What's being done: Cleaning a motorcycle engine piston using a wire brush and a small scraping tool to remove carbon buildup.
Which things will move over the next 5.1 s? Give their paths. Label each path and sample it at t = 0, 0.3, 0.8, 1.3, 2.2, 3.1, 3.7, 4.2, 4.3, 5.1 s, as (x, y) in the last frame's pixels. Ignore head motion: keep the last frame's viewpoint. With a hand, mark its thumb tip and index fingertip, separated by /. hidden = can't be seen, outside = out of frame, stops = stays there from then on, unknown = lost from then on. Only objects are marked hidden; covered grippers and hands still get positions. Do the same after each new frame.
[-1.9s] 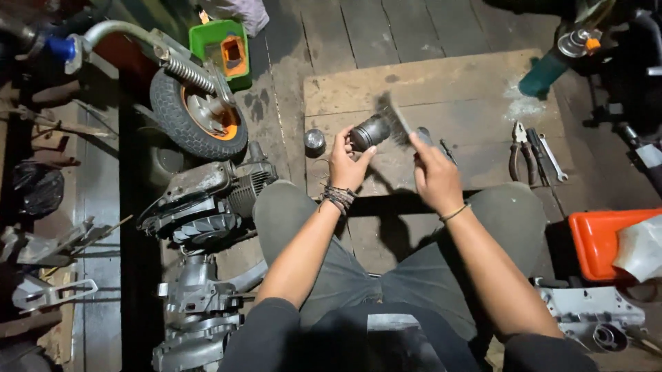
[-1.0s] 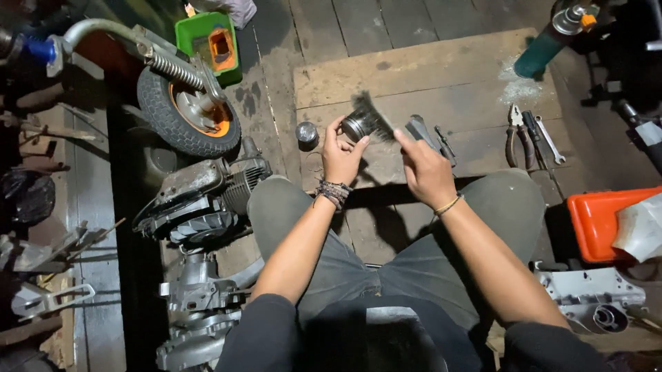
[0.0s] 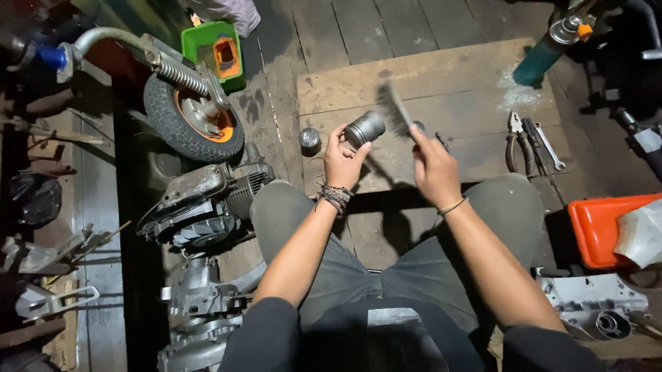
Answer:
metal engine piston: (364, 129) (363, 129) (366, 129) (379, 133) (401, 151) (364, 130) (368, 129) (366, 129) stops
red-handled wire brush: (401, 116) (393, 120) (408, 108) (430, 119) (435, 107) (415, 115) (400, 115) (469, 104) (454, 117) (398, 107)
left hand: (367, 145)/(344, 126) (367, 143)/(344, 126) (370, 145)/(347, 124) (383, 152)/(362, 123) (400, 164)/(390, 139) (370, 147)/(347, 121) (372, 144)/(351, 120) (370, 146)/(348, 121) (370, 145)/(348, 122) (371, 148)/(351, 126)
right hand: (420, 155)/(411, 129) (416, 163)/(406, 136) (424, 156)/(417, 129) (430, 147)/(438, 128) (420, 148)/(432, 132) (416, 164)/(404, 141) (427, 147)/(421, 121) (433, 146)/(431, 120) (412, 161)/(401, 140) (414, 154)/(406, 130)

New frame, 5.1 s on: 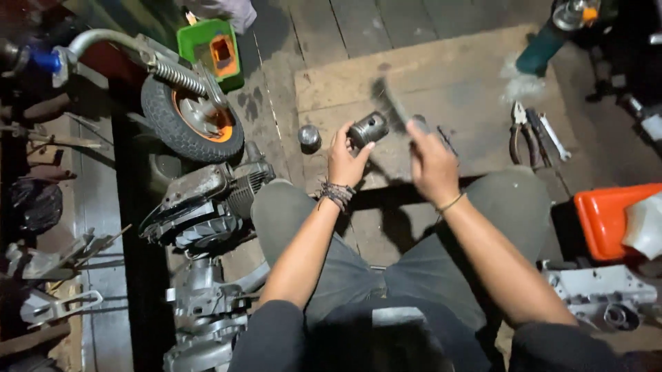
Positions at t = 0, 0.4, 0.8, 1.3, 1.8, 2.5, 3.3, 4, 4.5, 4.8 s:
metal engine piston: (368, 130) (364, 128) (365, 125) (351, 121) (353, 127) (385, 124) (384, 59) (393, 71) (383, 80) (379, 88)
red-handled wire brush: (397, 111) (403, 105) (403, 101) (391, 122) (383, 129) (386, 139) stops
small dark-handled scraping tool: (448, 142) (448, 142) (448, 142) (448, 142) (448, 142) (449, 131) (444, 73) outside outside outside
left hand: (372, 144)/(352, 122) (370, 142)/(348, 120) (370, 142)/(347, 118) (356, 132)/(333, 119) (358, 136)/(336, 123) (390, 133)/(368, 116) (382, 79)/(365, 45) (387, 77)/(371, 53) (371, 78)/(365, 72) (359, 71)/(367, 64)
right hand: (416, 149)/(408, 125) (418, 145)/(413, 120) (419, 141)/(413, 115) (401, 152)/(395, 131) (395, 154)/(385, 138) (440, 147)/(448, 141) (470, 58)/(462, 40) (434, 41)/(435, 31) (409, 83)/(419, 30) (461, 33)/(422, 45)

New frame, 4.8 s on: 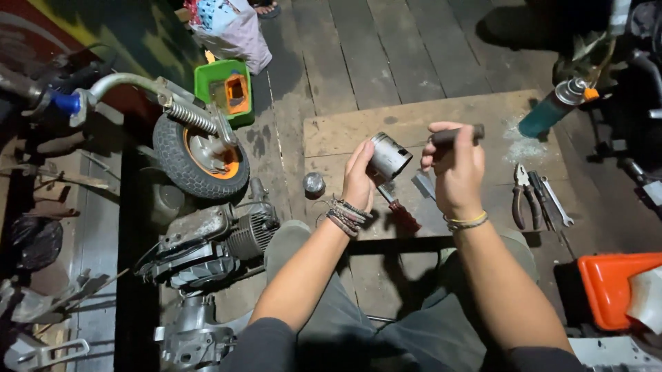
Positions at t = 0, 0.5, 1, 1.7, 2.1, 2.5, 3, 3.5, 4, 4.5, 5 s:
small dark-handled scraping tool: (455, 135) (425, 145) (438, 142) (442, 147) (437, 146) (424, 146) (409, 152) (416, 157) (420, 158) (435, 157) (439, 163)
left hand: (370, 141)/(377, 133) (381, 151)/(371, 131) (388, 150)/(386, 131) (387, 151)/(386, 135) (386, 151)/(385, 135) (387, 150)/(384, 134) (381, 151)/(380, 135) (379, 151)/(382, 134) (379, 151)/(389, 142) (383, 153)/(385, 135) (383, 158)/(380, 132)
right hand: (472, 127)/(433, 128) (421, 133)/(417, 128) (427, 129)/(426, 123) (422, 133)/(423, 127) (419, 133)/(421, 126) (420, 132)/(420, 126) (415, 133)/(415, 127) (421, 133)/(421, 126) (414, 134)/(417, 128) stops

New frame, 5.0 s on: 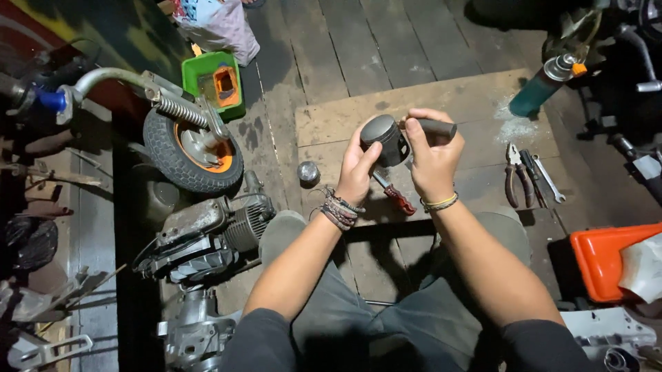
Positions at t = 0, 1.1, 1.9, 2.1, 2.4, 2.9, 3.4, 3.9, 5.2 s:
small dark-handled scraping tool: (430, 126) (414, 127) (421, 134) stops
right hand: (409, 118)/(411, 112) (392, 121)/(395, 114) (395, 129)/(399, 121) (396, 131)/(400, 124) (394, 135)/(397, 129) (402, 130)/(405, 123) (398, 133)/(401, 125) stops

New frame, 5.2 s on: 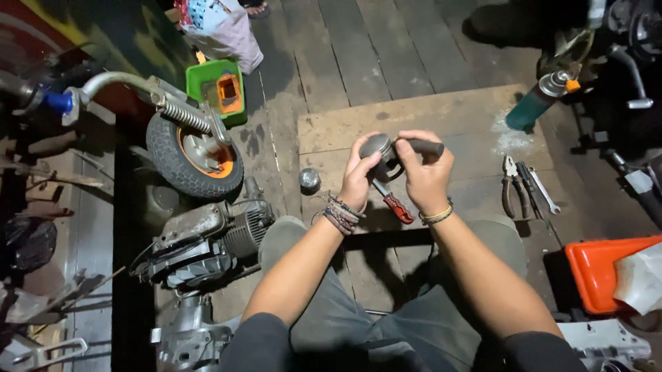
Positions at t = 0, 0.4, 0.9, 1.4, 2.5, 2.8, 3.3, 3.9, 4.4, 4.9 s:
left hand: (378, 154)/(374, 133) (376, 148)/(372, 131) (378, 144)/(377, 133) (369, 140)/(377, 129) (374, 146)/(365, 126) (372, 147)/(364, 127) (372, 147)/(367, 130) (367, 147)/(369, 131) (362, 147)/(367, 130) (368, 149)/(374, 134)

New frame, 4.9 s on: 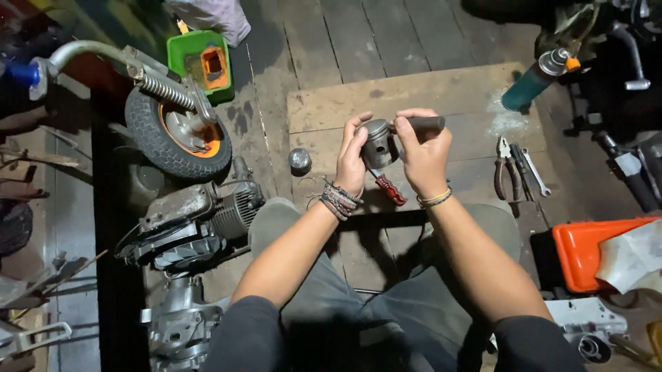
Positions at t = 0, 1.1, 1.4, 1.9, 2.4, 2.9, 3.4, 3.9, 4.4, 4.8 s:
small dark-handled scraping tool: (421, 123) (411, 129) (409, 130) (414, 125) stops
right hand: (399, 117)/(400, 114) (388, 123)/(391, 118) (384, 124)/(387, 119) (392, 118)/(394, 113) (392, 120)/(393, 114) (391, 121)/(392, 116) (397, 117)/(399, 112) (389, 122)/(392, 118) (396, 115)/(397, 113) (392, 123)/(395, 117)

